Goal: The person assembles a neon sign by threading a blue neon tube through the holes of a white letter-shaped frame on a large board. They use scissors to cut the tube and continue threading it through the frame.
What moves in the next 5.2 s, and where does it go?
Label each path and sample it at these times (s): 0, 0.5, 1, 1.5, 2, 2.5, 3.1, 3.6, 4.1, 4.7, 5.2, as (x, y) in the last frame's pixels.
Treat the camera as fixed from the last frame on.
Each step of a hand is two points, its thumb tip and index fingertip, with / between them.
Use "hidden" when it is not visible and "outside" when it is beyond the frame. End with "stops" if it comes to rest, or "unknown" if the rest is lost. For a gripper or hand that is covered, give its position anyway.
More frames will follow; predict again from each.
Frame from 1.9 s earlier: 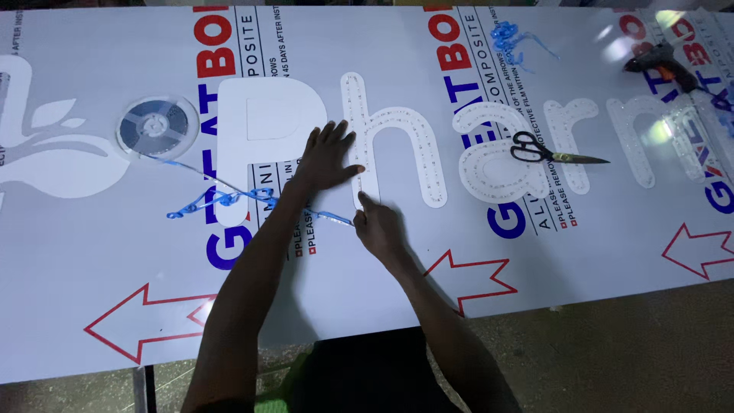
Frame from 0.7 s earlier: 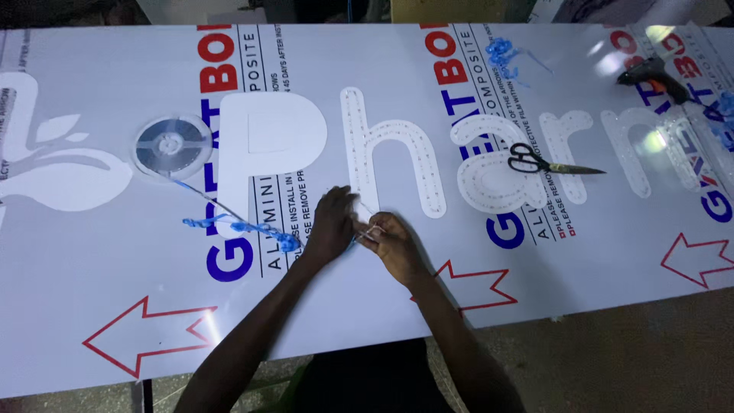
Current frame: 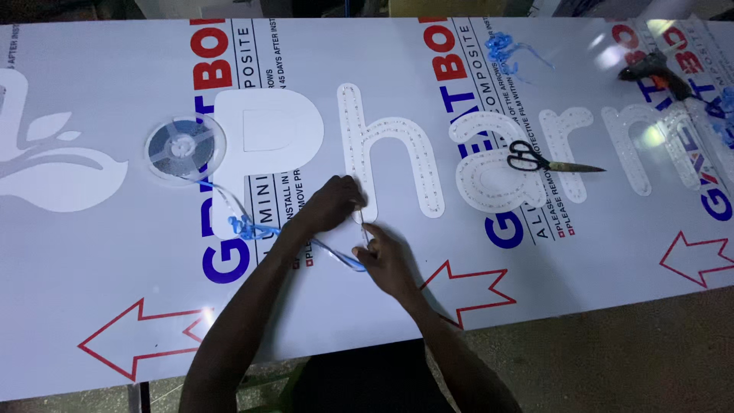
clear plastic LED strip reel: (183, 147) (202, 154) (243, 175) stops
LED strip with curly blue backing: (347, 257) (362, 262) (399, 242) (371, 252) (366, 253) (364, 257) (351, 252) (355, 256) (359, 258) (368, 246) (374, 242)
left hand: (358, 206)/(363, 205) (363, 211)/(363, 206) (363, 212)/(367, 204) (358, 215)/(359, 207) (353, 218)/(360, 210) (352, 224)/(360, 212) (359, 214)/(361, 215) (358, 215)/(358, 213) (358, 217)/(357, 214) (362, 216)/(364, 214) (373, 219)/(366, 214)
right hand: (355, 250)/(361, 227) (386, 261)/(382, 247) (477, 213)/(472, 197) (376, 213)/(378, 201) (387, 200)/(385, 196) (373, 216)/(368, 213) (363, 236)/(361, 219) (371, 232)/(371, 226) (377, 232)/(372, 229) (373, 215)/(373, 213) (380, 215)/(377, 208)

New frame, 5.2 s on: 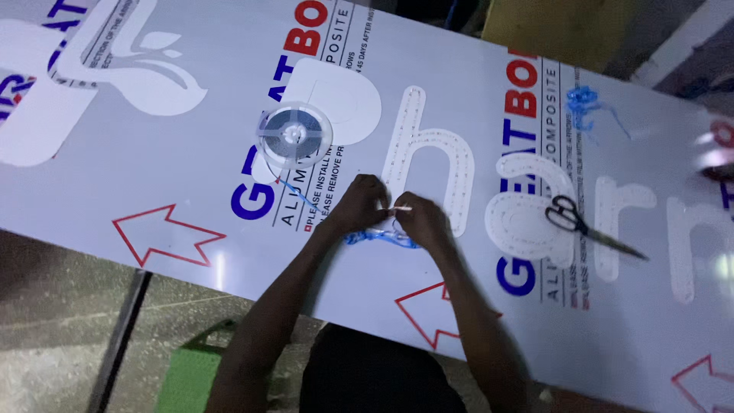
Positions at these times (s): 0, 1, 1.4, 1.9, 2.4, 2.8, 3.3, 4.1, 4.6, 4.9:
LED strip with curly blue backing: (383, 235) (403, 225) (396, 225) stops
right hand: (397, 212)/(397, 204) (458, 193)/(463, 180) (407, 213)/(407, 211) (399, 207)/(398, 207) (396, 211)/(395, 208) (392, 206)/(394, 205) (396, 206)/(395, 198) (399, 202)/(397, 200) (401, 203)/(400, 201) (402, 193)/(401, 189)

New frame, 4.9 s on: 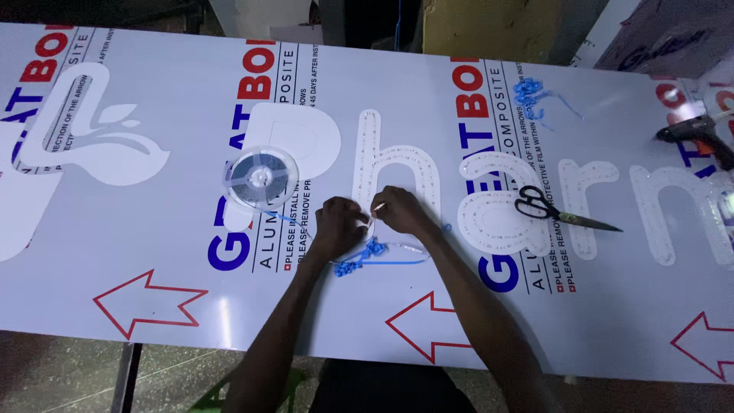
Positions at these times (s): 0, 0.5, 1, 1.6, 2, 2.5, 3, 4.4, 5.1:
black-handled scissors: (556, 213) (556, 213) (556, 213) (556, 213) (556, 213) (556, 213) (556, 213) (408, 205) (363, 196)
LED strip with curly blue backing: (374, 247) (373, 245) (373, 245) (374, 237) (377, 235) (377, 233) (381, 237) (412, 201) (383, 221)
left hand: (365, 231)/(365, 224) (362, 230)/(364, 225) (361, 236)/(365, 229) (360, 236)/(368, 229) (367, 225)/(369, 209) (370, 217)/(370, 206) (376, 215)/(371, 202) (386, 203)/(406, 208) (364, 219)/(365, 194)
right hand: (373, 214)/(372, 210) (371, 212)/(369, 211) (368, 212)/(368, 197) (371, 194)/(372, 192) (371, 193)/(373, 192) (373, 191)/(373, 186) (394, 193)/(391, 179) (389, 236)/(369, 233) (346, 247)/(347, 237)

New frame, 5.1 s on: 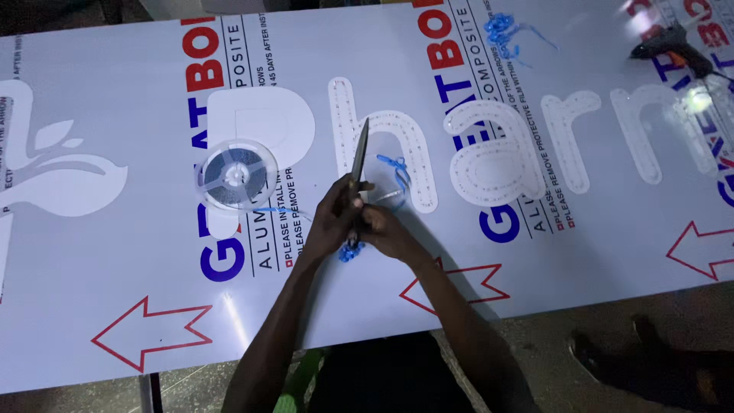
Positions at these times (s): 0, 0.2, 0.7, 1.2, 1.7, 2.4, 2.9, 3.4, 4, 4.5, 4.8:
black-handled scissors: (356, 178) (376, 168) (437, 145) (429, 151) (435, 151) (421, 152) (419, 155) (416, 153) (418, 183) (405, 165) (397, 162)
LED strip with curly blue backing: (381, 200) (363, 217) (369, 195) (338, 132) (338, 134) (343, 138) (340, 135) (337, 133) (337, 131) (333, 125) (331, 129)
left hand: (362, 202)/(357, 174) (361, 201)/(360, 180) (355, 187)/(355, 180) (349, 163)/(348, 145) (353, 180)/(354, 175) (347, 178)/(360, 164) (355, 172)/(357, 170) (348, 171)/(358, 169) (355, 157)/(359, 155) stops
right hand: (347, 233)/(345, 222) (362, 214)/(361, 206) (416, 184)/(417, 171) (418, 187)/(414, 174) (422, 187)/(418, 174) (416, 189)/(413, 175) (416, 188)/(412, 177) (413, 197)/(408, 181) (442, 200)/(446, 203) (434, 176)/(432, 179) (428, 172)/(423, 174)

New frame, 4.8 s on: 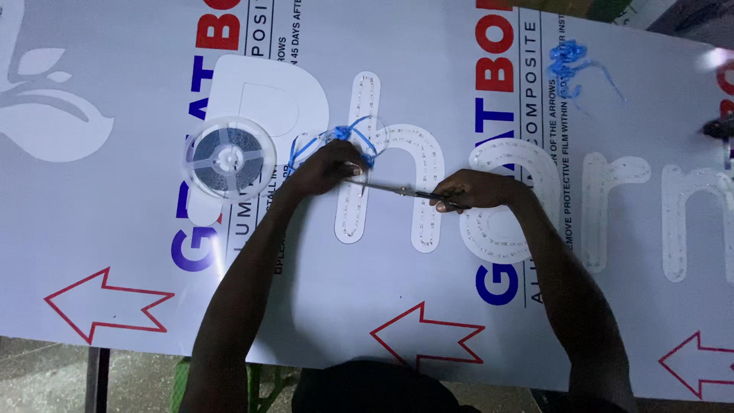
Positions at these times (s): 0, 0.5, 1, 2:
left hand: (360, 170)/(364, 169) (366, 172)/(369, 170) (364, 170)/(368, 169) (355, 149)/(361, 148)

